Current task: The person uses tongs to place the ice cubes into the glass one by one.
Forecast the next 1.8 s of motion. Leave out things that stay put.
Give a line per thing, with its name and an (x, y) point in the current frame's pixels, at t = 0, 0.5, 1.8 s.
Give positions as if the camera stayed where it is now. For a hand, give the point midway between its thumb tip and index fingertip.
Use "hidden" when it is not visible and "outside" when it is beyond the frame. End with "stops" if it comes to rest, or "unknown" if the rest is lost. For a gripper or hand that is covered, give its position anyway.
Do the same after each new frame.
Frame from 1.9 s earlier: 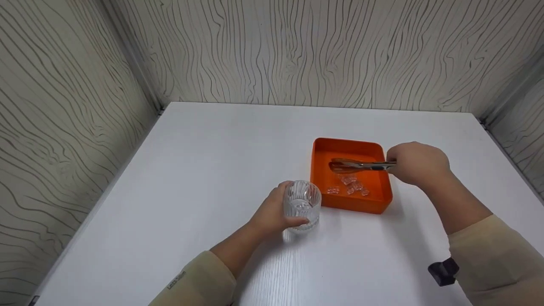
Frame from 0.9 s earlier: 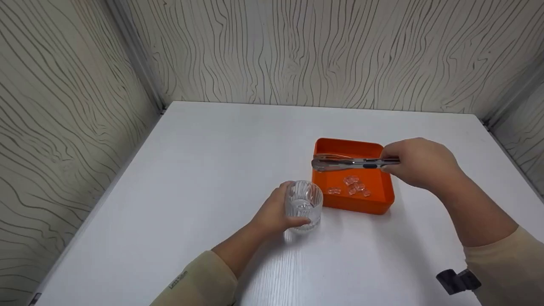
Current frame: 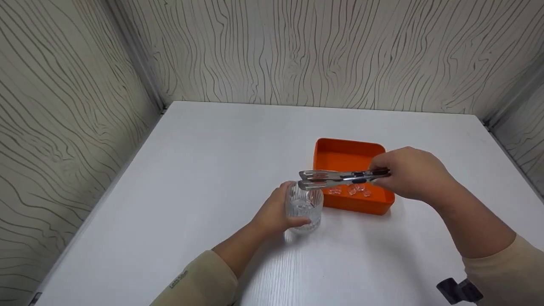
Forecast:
metal tongs: hidden (344, 178) (373, 171)

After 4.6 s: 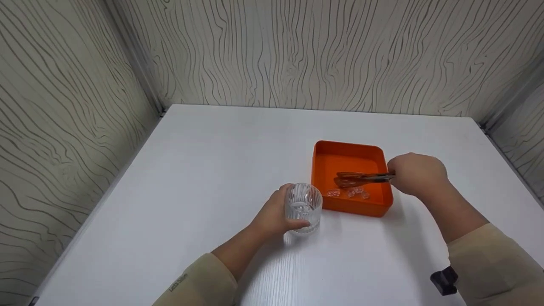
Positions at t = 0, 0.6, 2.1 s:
metal tongs: (366, 178) (371, 174) (361, 168)
clear ice cube: (343, 183) (342, 182) (320, 178)

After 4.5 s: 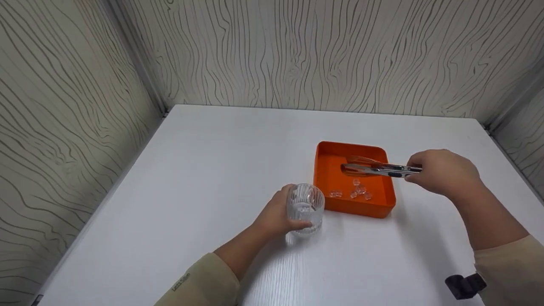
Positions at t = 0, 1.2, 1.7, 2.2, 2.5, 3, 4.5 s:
metal tongs: hidden (379, 180) (379, 180) (381, 177) (384, 175) (377, 173) (347, 185)
clear ice cube: (356, 183) (355, 181) (355, 182) (356, 178) (356, 175) (343, 173) (310, 188)

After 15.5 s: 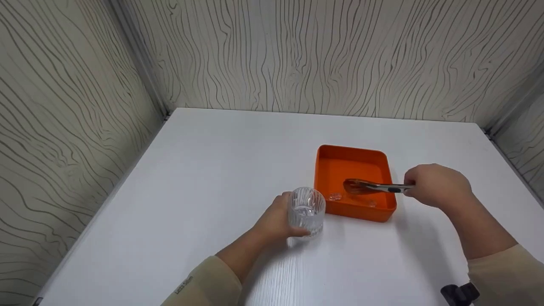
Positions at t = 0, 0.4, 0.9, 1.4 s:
metal tongs: (378, 187) (377, 182) (365, 180) hidden
clear ice cube: (349, 188) (344, 182) (330, 181) hidden
right hand: (414, 201) (413, 195) (402, 193) unknown

